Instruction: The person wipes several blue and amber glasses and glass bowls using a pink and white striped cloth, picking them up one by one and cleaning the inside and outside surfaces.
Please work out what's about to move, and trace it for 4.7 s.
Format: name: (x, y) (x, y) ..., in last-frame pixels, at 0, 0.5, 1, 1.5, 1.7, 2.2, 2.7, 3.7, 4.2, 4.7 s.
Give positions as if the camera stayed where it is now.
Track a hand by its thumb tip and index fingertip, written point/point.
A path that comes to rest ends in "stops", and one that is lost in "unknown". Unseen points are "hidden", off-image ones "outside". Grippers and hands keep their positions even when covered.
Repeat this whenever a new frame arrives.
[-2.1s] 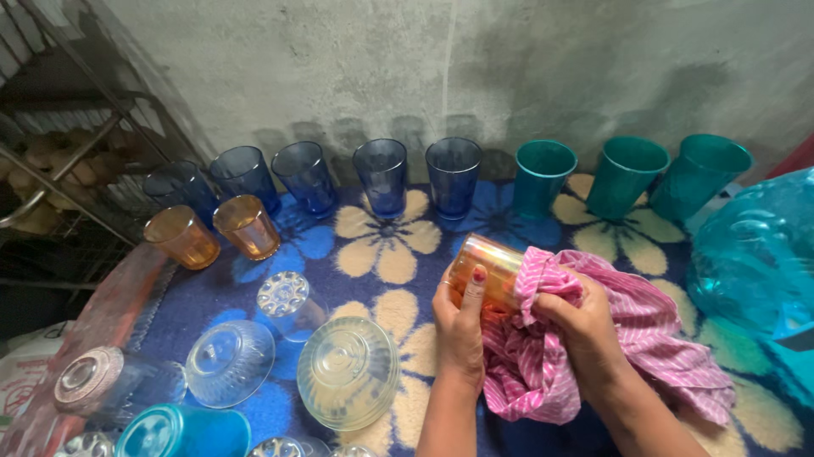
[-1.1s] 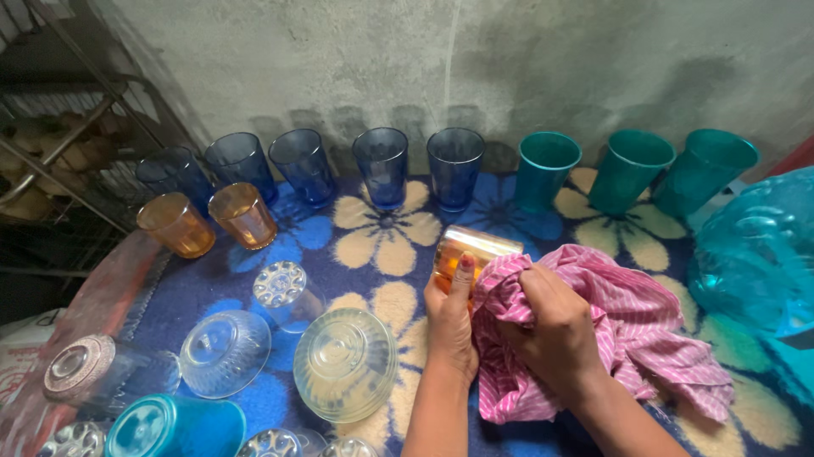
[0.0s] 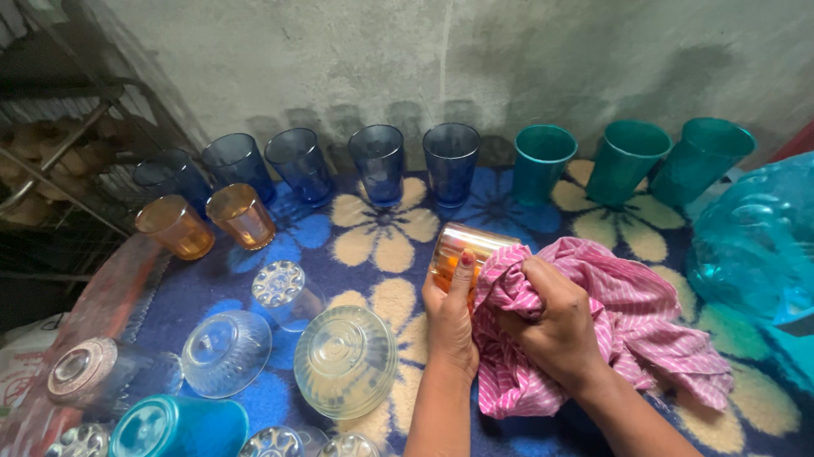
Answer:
right hand: (496, 306)/(508, 279) (507, 308)/(514, 286) (506, 310)/(511, 275) (505, 309)/(511, 272) (505, 309)/(511, 273) (503, 308)/(509, 275) (491, 327)/(501, 291) (530, 289)/(526, 277) (502, 316)/(501, 281) (497, 316)/(506, 277)

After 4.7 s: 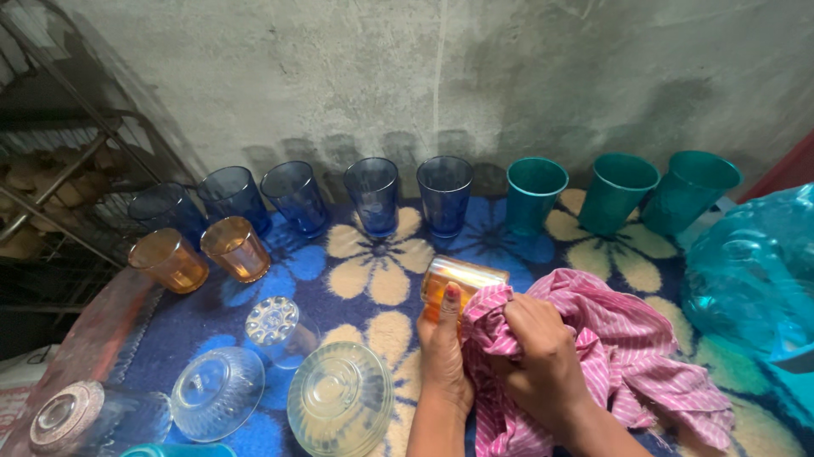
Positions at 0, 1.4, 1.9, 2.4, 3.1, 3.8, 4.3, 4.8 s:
amber glass tumbler: (463, 289) (450, 285) (500, 324) (502, 322) (490, 314) (491, 324) (497, 308) (470, 275)
pink and white striped cloth: (595, 355) (598, 348) (607, 360) (605, 356) (608, 358) (608, 361) (603, 361) (575, 354)
left hand: (454, 289)/(463, 276) (487, 295)/(421, 262) (500, 312)/(502, 272) (491, 309)/(501, 270) (492, 297)/(487, 270) (506, 303)/(502, 275) (499, 306)/(480, 272) (491, 284)/(430, 258)
right hand: (491, 346)/(499, 307) (520, 301)/(534, 279) (534, 301)/(539, 280) (543, 304)/(544, 282) (527, 324)/(527, 299) (534, 322)/(528, 293) (547, 298)/(554, 276) (522, 302)/(513, 256)

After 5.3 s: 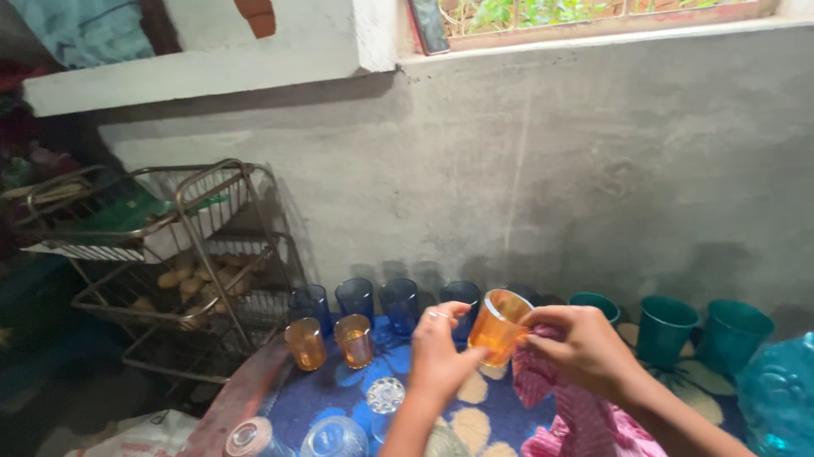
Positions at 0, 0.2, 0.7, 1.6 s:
amber glass tumbler: (499, 326) (454, 324) (412, 339) (414, 338)
pink and white striped cloth: (579, 413) (546, 397) (533, 404) (529, 412)
amber glass tumbler: (355, 340) (355, 340) (361, 340) (371, 340)
left hand: (488, 349)/(465, 308) (400, 333)/(391, 311) (361, 332)/(365, 332) (371, 344)/(373, 343)
right hand: (524, 339)/(524, 330) (474, 333)/(476, 318) (427, 347)/(425, 340) (425, 345)/(431, 337)

